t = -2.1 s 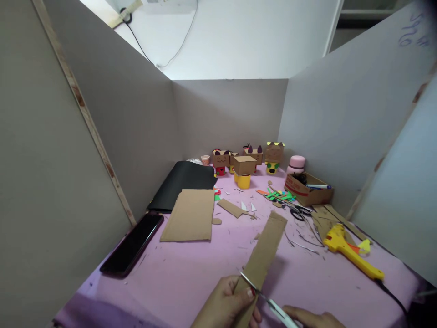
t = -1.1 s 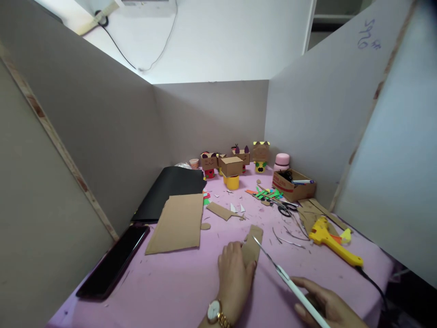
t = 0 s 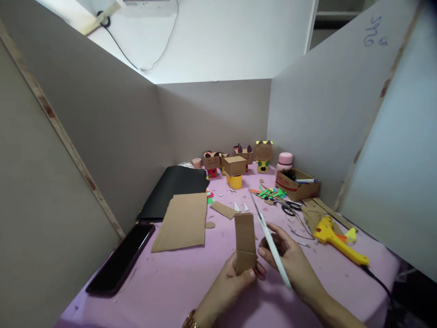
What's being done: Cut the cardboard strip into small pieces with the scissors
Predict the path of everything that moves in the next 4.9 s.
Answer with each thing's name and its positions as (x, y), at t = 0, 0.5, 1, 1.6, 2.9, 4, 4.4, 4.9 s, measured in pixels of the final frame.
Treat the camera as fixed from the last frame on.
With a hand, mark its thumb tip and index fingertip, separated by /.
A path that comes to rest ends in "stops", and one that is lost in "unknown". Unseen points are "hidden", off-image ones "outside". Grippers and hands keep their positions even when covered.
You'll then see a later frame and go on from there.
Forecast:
white-handled scissors: (269, 239) (268, 244) (262, 257) (263, 252) (265, 258) (265, 257) (263, 261) (271, 265)
cardboard strip: (245, 241) (250, 244) (248, 256) (247, 258) (251, 261) (250, 268) (248, 260) (254, 266)
left hand: (258, 271)/(260, 265) (264, 279)/(264, 273) (257, 278)/(260, 261) (249, 276)/(252, 265) (249, 279)/(252, 271) (242, 266)/(268, 291) (248, 269)/(254, 272) (252, 278)/(257, 283)
right hand: (258, 249)/(261, 226) (252, 260)/(254, 236) (253, 274)/(249, 240) (252, 268)/(255, 240) (254, 274)/(255, 244) (258, 287)/(249, 249) (257, 284)/(251, 248) (255, 285)/(258, 254)

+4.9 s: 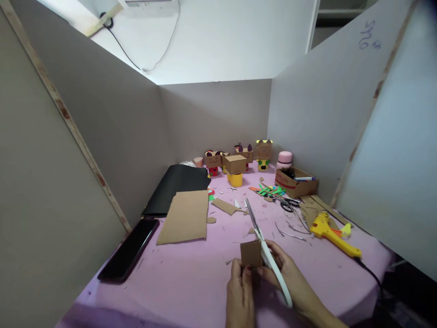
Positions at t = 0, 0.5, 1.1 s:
left hand: (249, 265)/(254, 271) (250, 267)/(257, 265) (251, 270)/(252, 258)

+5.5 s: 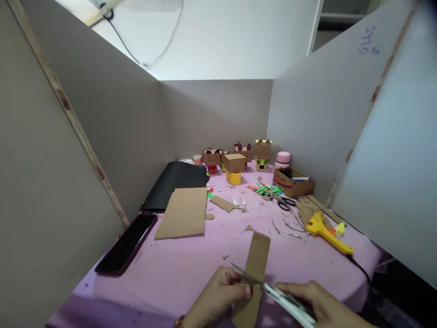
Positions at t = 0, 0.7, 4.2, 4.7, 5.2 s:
white-handled scissors: hidden (273, 291) (291, 251) stops
cardboard strip: (254, 275) (249, 272) (212, 255) (247, 274) (264, 265)

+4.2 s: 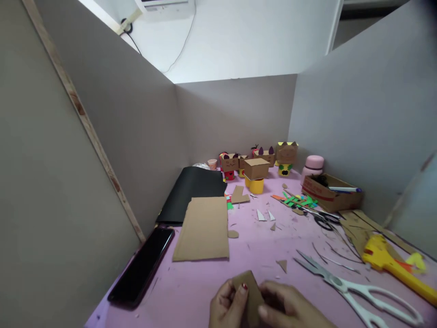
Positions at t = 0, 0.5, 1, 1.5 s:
cardboard strip: (249, 294) outside (328, 320) (312, 317)
small cardboard rectangle: hidden hidden (282, 317) (256, 313)
right hand: (254, 298)/(256, 307) outside outside outside

